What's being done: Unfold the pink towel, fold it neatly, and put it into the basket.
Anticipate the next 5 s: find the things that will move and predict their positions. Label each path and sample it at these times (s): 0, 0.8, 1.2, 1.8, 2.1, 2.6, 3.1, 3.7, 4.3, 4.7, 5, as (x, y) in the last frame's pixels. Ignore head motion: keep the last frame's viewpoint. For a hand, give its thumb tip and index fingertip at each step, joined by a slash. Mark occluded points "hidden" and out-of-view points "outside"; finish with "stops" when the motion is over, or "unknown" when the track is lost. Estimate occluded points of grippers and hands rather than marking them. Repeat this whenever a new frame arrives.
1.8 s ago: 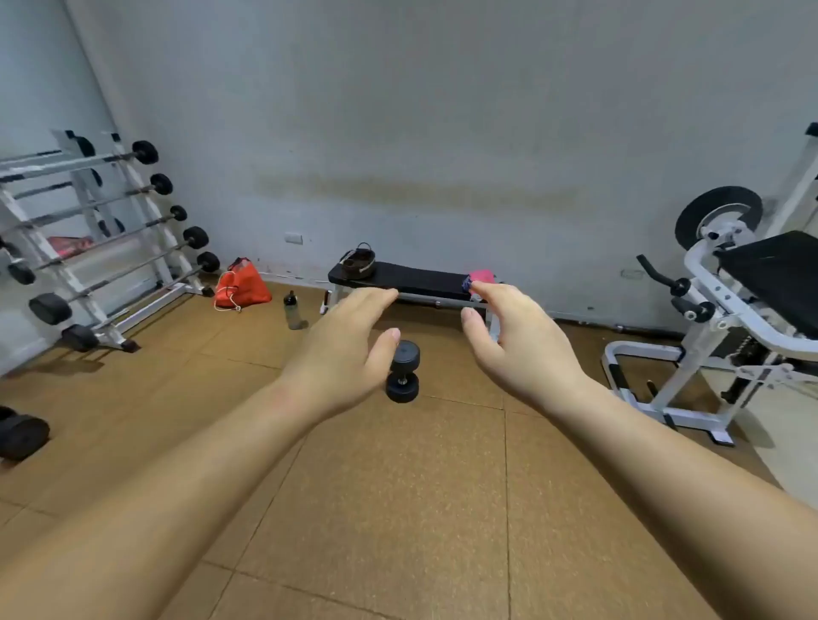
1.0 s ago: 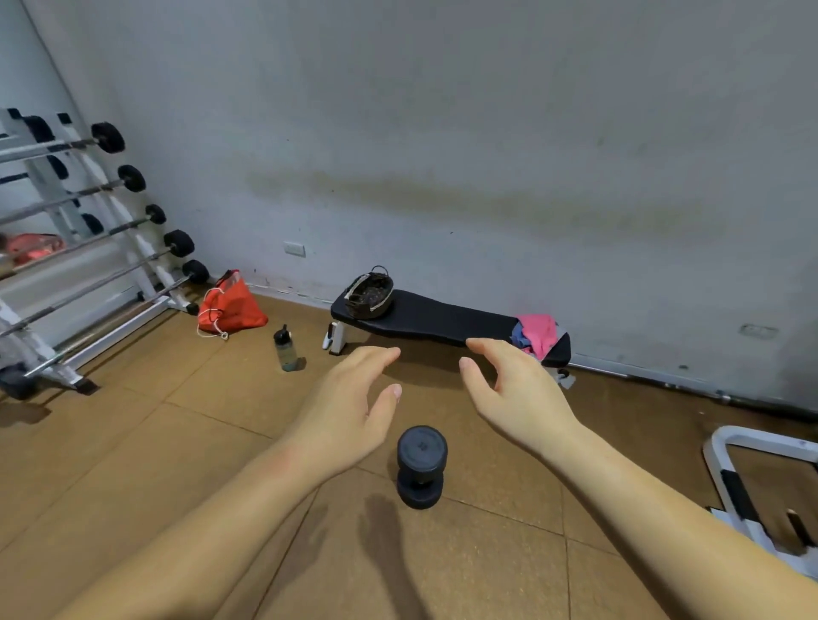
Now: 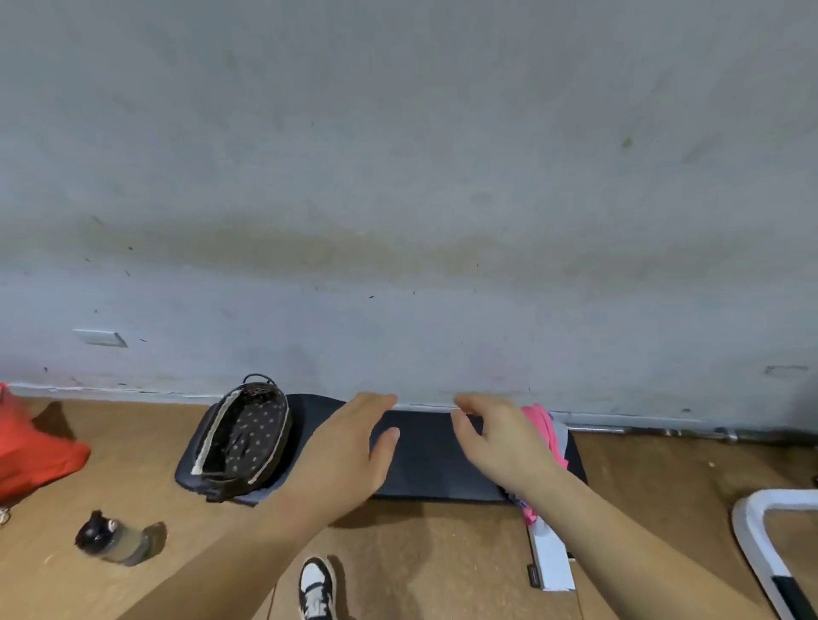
pink towel: (543, 432) (525, 429) (533, 460) (461, 436) (430, 458) (421, 486) (393, 475) (400, 482) (391, 463) (398, 458) (389, 453)
left hand: (394, 429)/(394, 396) (462, 409)/(468, 397) (470, 443)/(475, 429) (444, 422)/(451, 398) (424, 449)/(421, 449) (403, 469)/(406, 449) (385, 469)/(391, 464) (348, 461)/(349, 464) (337, 433)/(338, 418) (358, 451)/(341, 427) (346, 447)/(329, 421)
right hand: (457, 414)/(454, 400) (504, 412)/(510, 411) (533, 435)/(531, 442) (465, 418)/(465, 422) (452, 449)/(451, 452) (415, 471)/(415, 470) (420, 450)/(424, 460) (442, 437)/(445, 445) (418, 424)/(420, 412) (389, 458)/(400, 433) (376, 450)/(389, 426)

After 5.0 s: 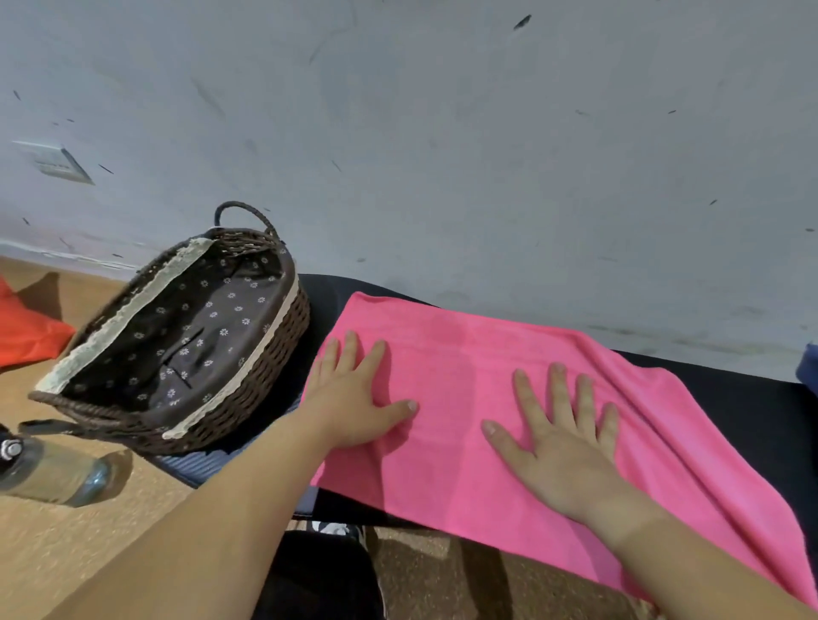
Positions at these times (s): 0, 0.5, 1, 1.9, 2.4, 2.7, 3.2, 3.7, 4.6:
pink towel: (505, 428) (521, 446) (527, 433) (629, 454) (563, 419) (556, 435) (559, 449) (581, 454) (560, 458)
left hand: (412, 400)/(380, 335) (563, 415)/(534, 350) (653, 438)/(656, 390) (743, 372)/(788, 341) (746, 487)/(714, 406) (776, 511)/(731, 409) (804, 592)/(785, 501) outside/(817, 576) outside/(812, 614)
right hand: (490, 421)/(520, 367) (674, 396)/(661, 386) (725, 440)/(739, 446) outside (805, 473)/(788, 439) (785, 540)/(812, 447) (808, 515)/outside outside (775, 417)/(801, 430)

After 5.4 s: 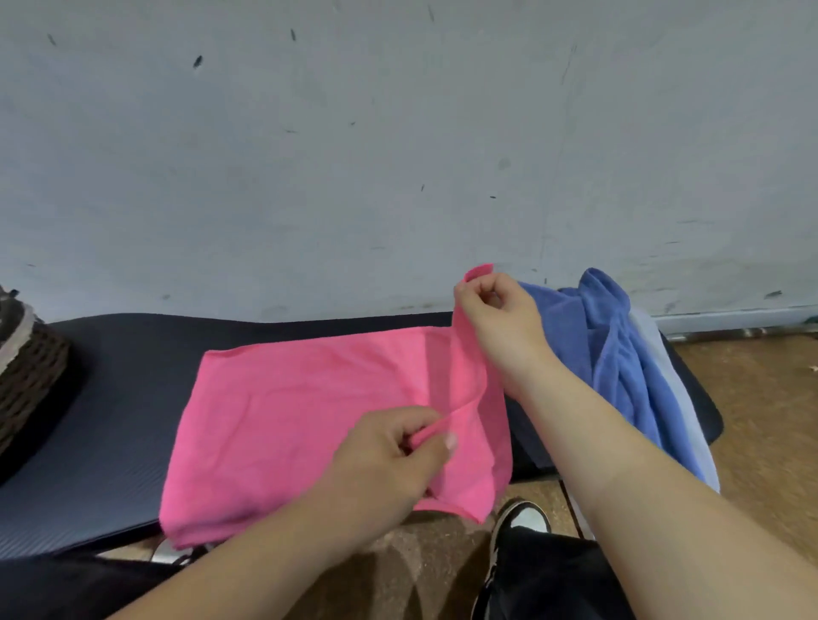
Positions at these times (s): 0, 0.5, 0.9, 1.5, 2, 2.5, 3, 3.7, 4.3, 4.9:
pink towel: (339, 415) (281, 452) (277, 443) (302, 435) (338, 418) (335, 414) (330, 415) (345, 414) (356, 416) (348, 410)
left hand: (457, 435)/(438, 464) (248, 482)/(196, 516) (177, 511)/(155, 551) (222, 394)/(219, 384) (263, 402)/(266, 383) (235, 423)/(233, 388) (217, 392)/(221, 387) (270, 331)/(272, 329) (309, 356)/(315, 330) (325, 401)/(312, 349)
right hand: (462, 287)/(469, 300) (253, 316)/(259, 326) (201, 367)/(188, 366) (320, 372)/(325, 337) (333, 357)/(346, 322) (332, 368)/(353, 330) (337, 361)/(363, 326) (379, 360)/(402, 325) (379, 363)/(402, 327) (393, 371)/(421, 335)

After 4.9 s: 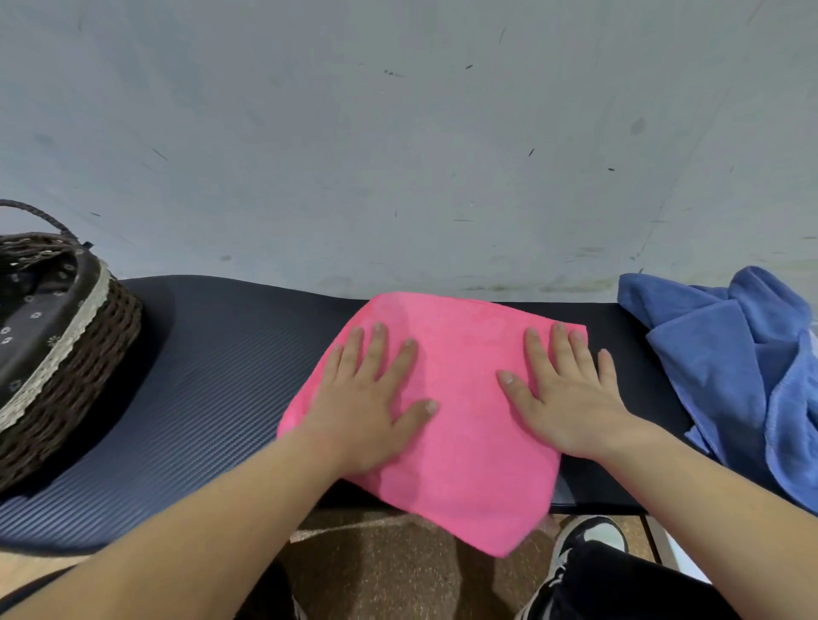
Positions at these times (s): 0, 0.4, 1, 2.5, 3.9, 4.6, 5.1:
pink towel: (450, 409) (456, 409) (454, 401) (470, 454) (457, 397) (442, 404) (417, 393)
left hand: (430, 399)/(409, 336) (441, 410)/(404, 343) (422, 407)/(413, 352) (358, 461)/(366, 472) (382, 360)/(357, 335) (379, 380)/(366, 361) (352, 316)/(338, 329)
right hand: (506, 371)/(531, 329) (505, 392)/(544, 346) (484, 453)/(504, 369) (601, 491)/(598, 493) (532, 338)/(539, 323) (494, 395)/(498, 336) (461, 409)/(474, 344)

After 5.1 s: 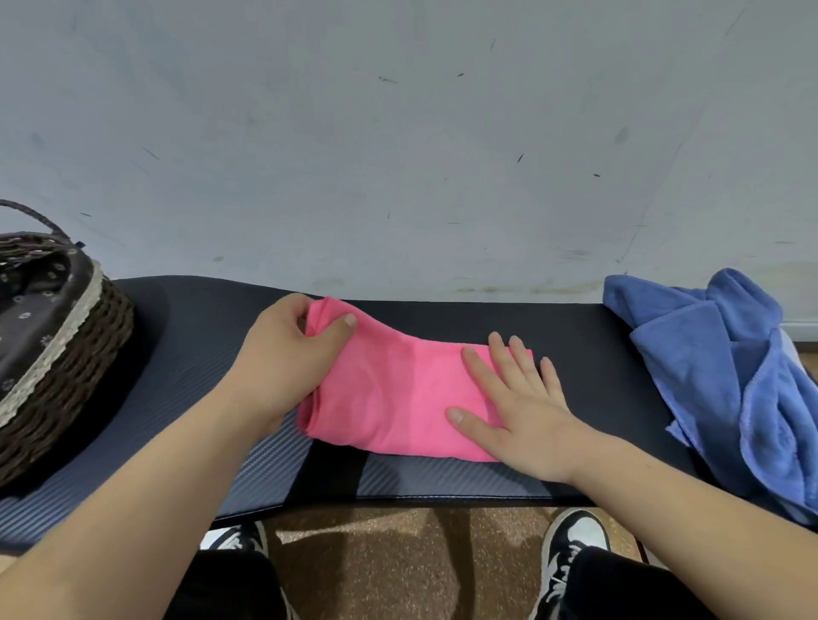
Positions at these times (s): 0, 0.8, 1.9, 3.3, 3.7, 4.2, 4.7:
pink towel: (412, 390) (485, 408) (435, 392) (464, 402) (408, 381) (258, 356) outside
left hand: (349, 315)/(334, 328) (504, 374)/(506, 361) (417, 370)/(412, 334) (467, 403)/(483, 368) (399, 408)/(384, 369) (173, 380)/(156, 310) outside
right hand: (454, 406)/(466, 343) (524, 357)/(534, 383) (437, 420)/(456, 344) (503, 403)/(482, 341) (435, 348)/(427, 342) (277, 362)/(258, 311) outside

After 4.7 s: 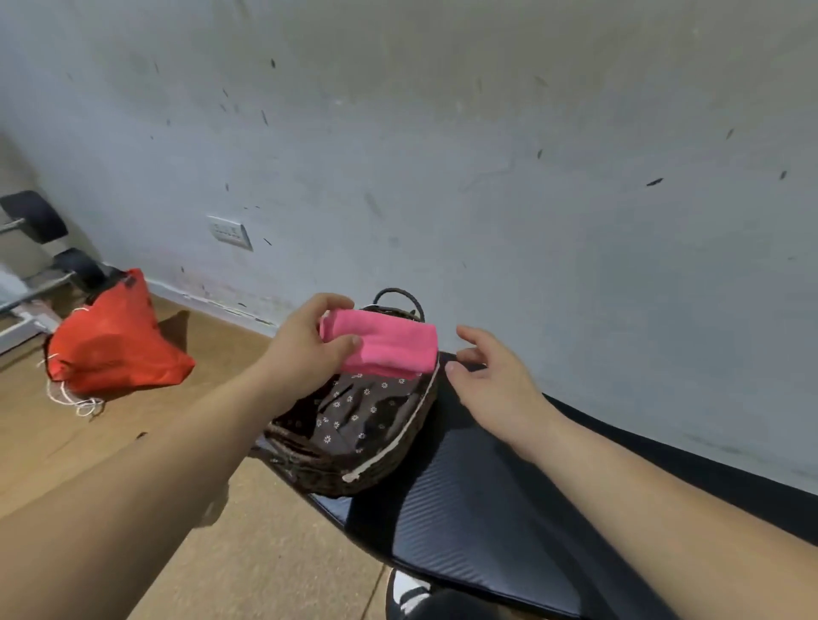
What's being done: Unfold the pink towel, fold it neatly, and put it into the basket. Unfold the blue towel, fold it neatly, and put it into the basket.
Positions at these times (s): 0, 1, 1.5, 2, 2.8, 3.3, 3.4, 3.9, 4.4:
pink towel: (381, 343) (400, 366) (386, 356) (376, 352) stops
left hand: (359, 341)/(356, 307) (393, 355)/(385, 338) (398, 358)/(386, 348) (626, 446)/(624, 433) outside outside outside outside outside/(815, 576)
right hand: (450, 361)/(451, 324) (453, 368)/(446, 354) (486, 373)/(477, 365) (712, 469)/(696, 482) outside outside outside outside outside

